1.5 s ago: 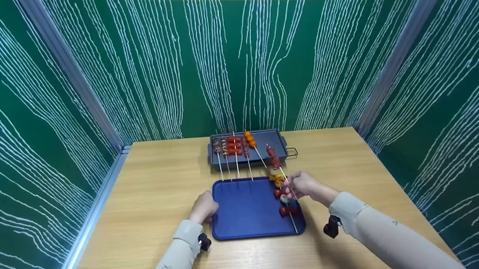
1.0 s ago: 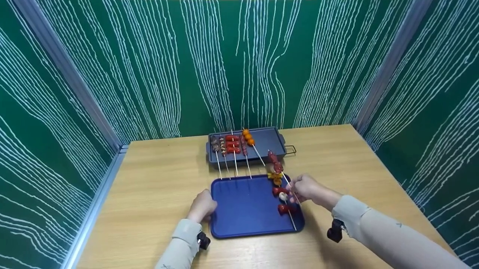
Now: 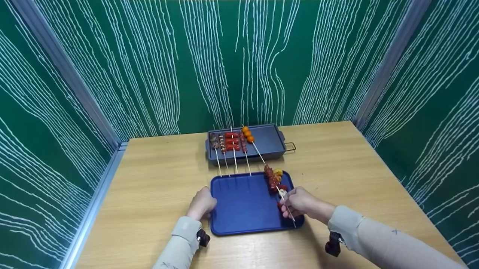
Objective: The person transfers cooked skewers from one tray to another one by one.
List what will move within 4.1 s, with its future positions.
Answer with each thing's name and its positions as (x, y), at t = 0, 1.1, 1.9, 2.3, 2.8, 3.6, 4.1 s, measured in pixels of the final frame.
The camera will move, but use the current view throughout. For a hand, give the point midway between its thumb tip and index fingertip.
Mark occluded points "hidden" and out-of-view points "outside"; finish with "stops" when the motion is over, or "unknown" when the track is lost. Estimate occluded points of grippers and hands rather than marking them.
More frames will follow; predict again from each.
red meat skewer: (273, 184) (268, 190) stops
right hand: (292, 203) (283, 211) (282, 211) (284, 210) (283, 212) (285, 193) (282, 179)

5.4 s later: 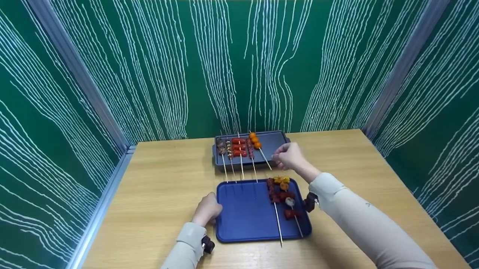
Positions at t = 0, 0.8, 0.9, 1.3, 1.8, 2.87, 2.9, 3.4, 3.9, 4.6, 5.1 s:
right hand: (283, 155) (279, 154) (278, 155) (277, 158) (276, 159) (273, 165) (273, 166) (271, 166) (271, 164) stops

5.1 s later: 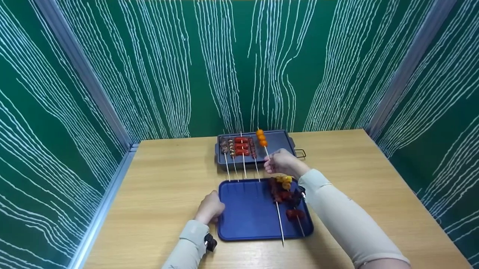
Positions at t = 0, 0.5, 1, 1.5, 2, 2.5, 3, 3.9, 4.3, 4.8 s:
orange ball skewer: (263, 143) (262, 142) (262, 143) (263, 144) (265, 146) (266, 149) (266, 153) (269, 166) (268, 176) (268, 184)
right hand: (276, 161) (275, 161) (276, 162) (277, 164) (280, 167) (281, 170) (281, 175) (284, 191) (283, 200) (282, 209)

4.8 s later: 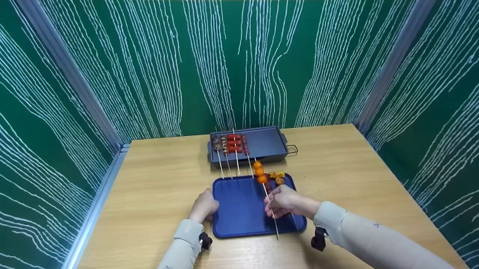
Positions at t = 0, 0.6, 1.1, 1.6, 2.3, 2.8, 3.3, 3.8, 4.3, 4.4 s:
orange ball skewer: (262, 179) (263, 186) (261, 193) (260, 195) stops
right hand: (276, 203) (276, 211) (275, 217) (274, 218) (274, 220) (274, 221) (274, 222) (275, 222) (276, 212) (276, 208)

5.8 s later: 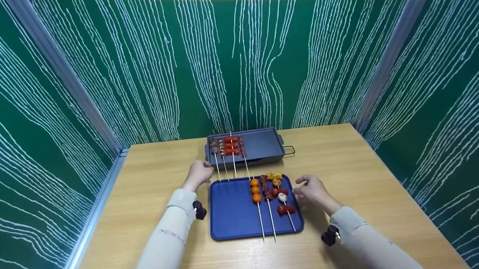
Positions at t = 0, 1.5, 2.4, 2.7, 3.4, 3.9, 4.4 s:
left hand: (222, 167) (230, 168) (230, 168) (227, 168) (227, 168) (228, 174) (228, 183)
right hand: (304, 186) (304, 196) stops

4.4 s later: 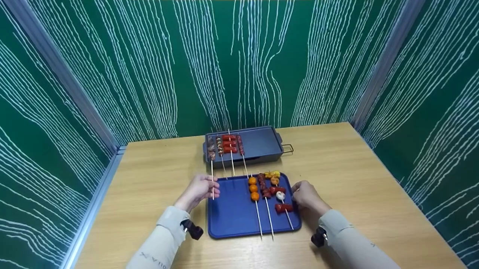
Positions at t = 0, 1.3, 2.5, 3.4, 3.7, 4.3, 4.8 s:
brown marbled meat skewer: (212, 156) (216, 181) (237, 187) (246, 189) stops
left hand: (227, 181) (231, 209) (251, 214) (260, 216) (259, 217) (257, 217) (255, 210)

